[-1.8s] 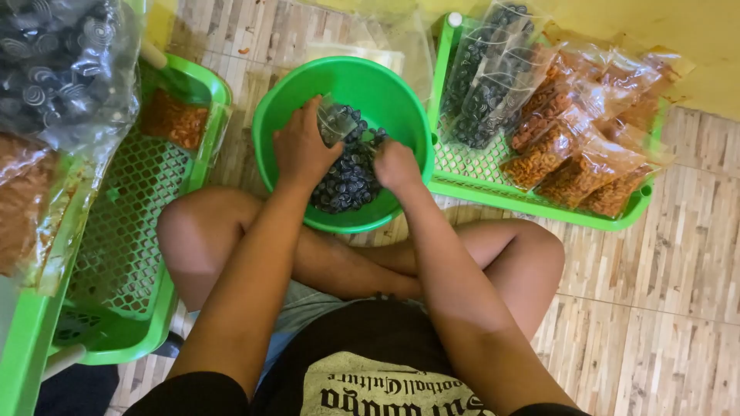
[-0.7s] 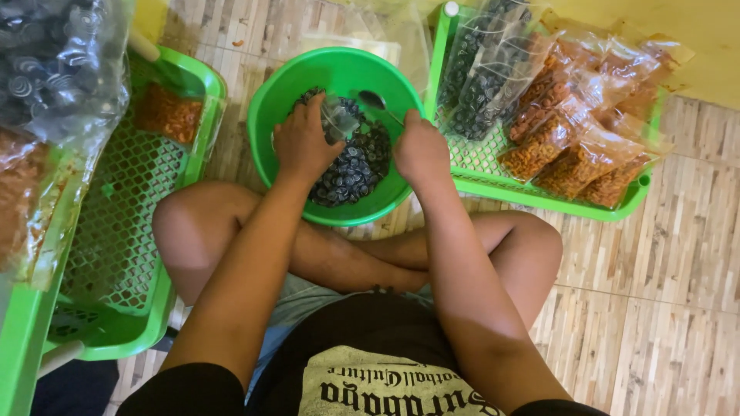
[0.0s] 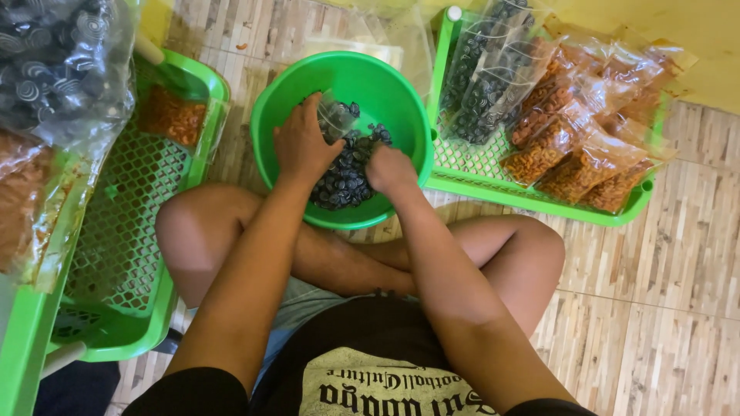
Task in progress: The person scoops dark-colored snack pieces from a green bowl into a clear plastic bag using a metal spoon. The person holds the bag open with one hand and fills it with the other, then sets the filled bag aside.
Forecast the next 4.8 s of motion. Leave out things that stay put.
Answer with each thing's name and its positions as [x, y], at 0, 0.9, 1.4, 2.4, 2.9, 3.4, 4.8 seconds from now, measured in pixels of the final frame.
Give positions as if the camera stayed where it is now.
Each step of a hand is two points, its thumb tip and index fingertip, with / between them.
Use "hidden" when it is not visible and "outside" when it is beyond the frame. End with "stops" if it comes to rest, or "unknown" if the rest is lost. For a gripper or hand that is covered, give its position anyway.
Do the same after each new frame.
metal spoon: [386, 115] [380, 110] [373, 121] [374, 122] [374, 122] [366, 126] [369, 137]
right hand: [373, 168]/[379, 163] [408, 129]/[402, 133] [401, 144]/[402, 139] [373, 165]/[379, 168] [394, 136]/[392, 143] [392, 136]/[391, 137] [386, 144]/[388, 152]

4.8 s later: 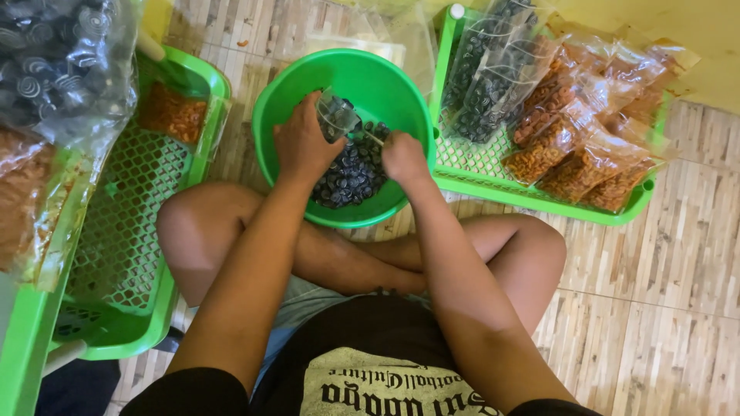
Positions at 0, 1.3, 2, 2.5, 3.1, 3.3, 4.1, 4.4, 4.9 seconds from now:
metal spoon: [370, 135] [396, 114] [382, 120] [373, 124] [375, 107] [392, 103] [367, 149] [370, 133] [377, 115]
right hand: [388, 142]/[389, 150] [412, 148]/[416, 141] [371, 166]/[378, 166] [391, 138]/[392, 144] [405, 130]/[402, 129] [411, 133]/[411, 129] [374, 157]/[377, 159] [386, 141]/[382, 145] [403, 137]/[400, 136]

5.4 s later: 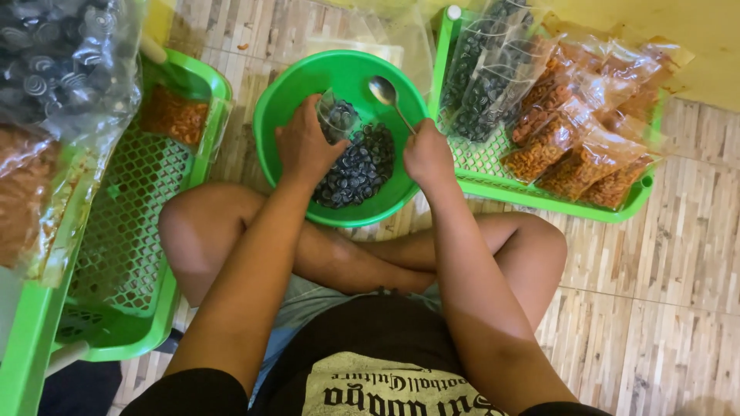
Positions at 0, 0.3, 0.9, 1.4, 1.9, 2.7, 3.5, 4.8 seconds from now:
metal spoon: [395, 105] [382, 117] [376, 127] [371, 135] [389, 116] [387, 128] [365, 144] [395, 132]
small clear plastic bag: [335, 118] [336, 120] [333, 122] [333, 125] [333, 126] [332, 127] [329, 127] [340, 135]
left hand: [345, 142]/[317, 96] [344, 146]/[317, 98] [345, 147]/[314, 99] [344, 150]/[314, 101] [345, 151]/[315, 102] [344, 154]/[314, 104] [343, 156]/[310, 103] [350, 164]/[325, 111]
right hand: [413, 138]/[418, 137] [390, 142]/[398, 138] [380, 151]/[381, 148] [375, 149]/[377, 147] [412, 133]/[407, 132] [402, 150]/[405, 147] [371, 160]/[381, 153] [416, 164]/[418, 156]

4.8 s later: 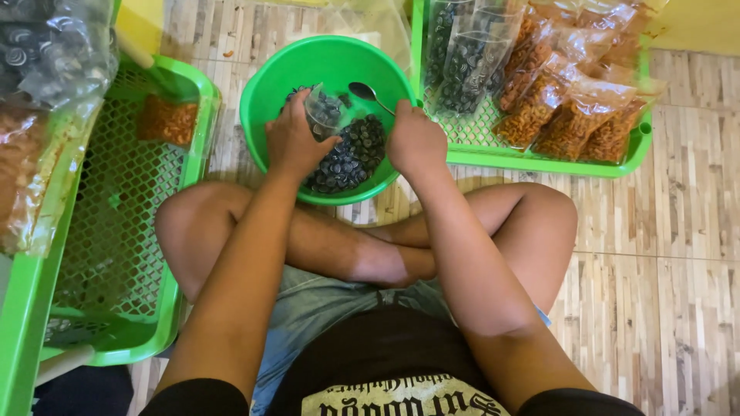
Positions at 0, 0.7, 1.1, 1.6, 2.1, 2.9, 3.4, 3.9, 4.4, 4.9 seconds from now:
metal spoon: [377, 101] [355, 132] [355, 135] [369, 93] [356, 99] [364, 107] [354, 126] [357, 97] [341, 111] [360, 102]
right hand: [403, 130]/[404, 123] [370, 149]/[373, 154] [366, 149]/[374, 152] [395, 108]/[398, 112] [388, 115]/[389, 117] [379, 125]/[380, 125] [362, 135]/[367, 135] [372, 112]/[374, 115] [367, 115]/[368, 119] [386, 134]/[386, 125]

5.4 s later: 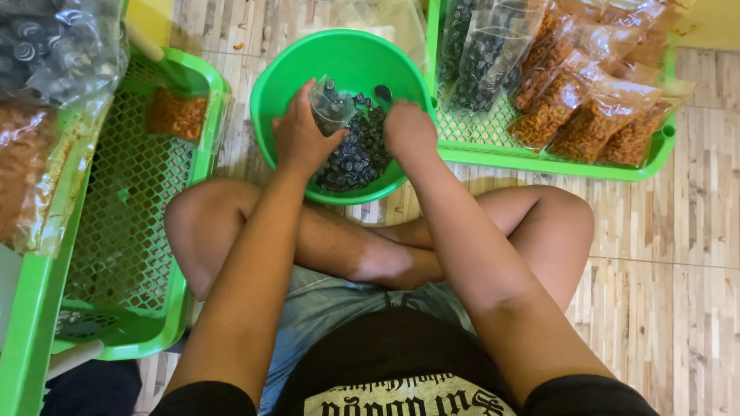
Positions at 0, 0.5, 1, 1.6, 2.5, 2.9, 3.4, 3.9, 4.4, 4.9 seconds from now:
metal spoon: [387, 99] [375, 111] [363, 121] [371, 83] [384, 94] [362, 123] [363, 123] [377, 82] [354, 96] [379, 73]
left hand: [344, 136]/[310, 80] [343, 131]/[307, 81] [344, 127]/[303, 80] [348, 125]/[305, 80] [347, 124]/[303, 81] [347, 126]/[304, 82] [346, 124]/[302, 81] [348, 125]/[303, 80] [348, 123]/[298, 78] [345, 119]/[298, 79]
right hand: [399, 119]/[399, 120] [373, 149]/[376, 152] [381, 127]/[381, 135] [407, 100]/[402, 101] [402, 124]/[400, 114] [377, 145]/[379, 119] [379, 130]/[377, 136] [411, 98]/[401, 101] [390, 108]/[384, 109] [409, 96]/[406, 94]

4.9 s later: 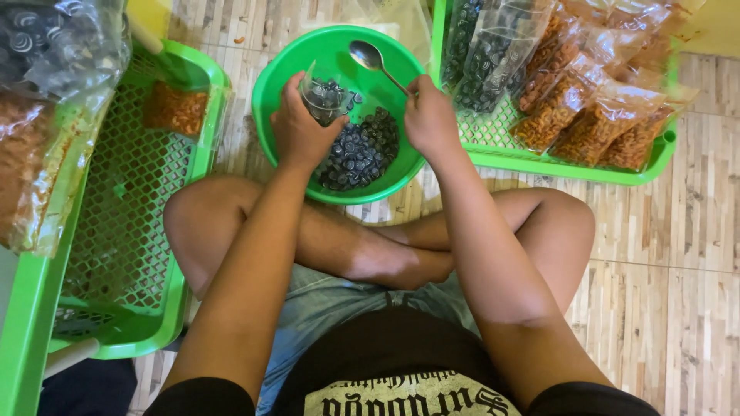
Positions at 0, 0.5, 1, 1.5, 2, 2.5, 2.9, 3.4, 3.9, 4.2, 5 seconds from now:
metal spoon: [384, 70] [367, 106] [364, 129] [375, 97] [365, 82] [355, 90] [386, 96] [362, 117] [360, 131] [364, 111] [353, 94]
right hand: [414, 96]/[411, 93] [383, 132]/[388, 120] [373, 140]/[380, 142] [393, 108]/[396, 113] [395, 97]/[394, 99] [386, 104]/[388, 106] [407, 116]/[402, 113] [386, 140]/[382, 112] [379, 135]/[373, 139] [388, 118]/[378, 119] [383, 104]/[380, 102]

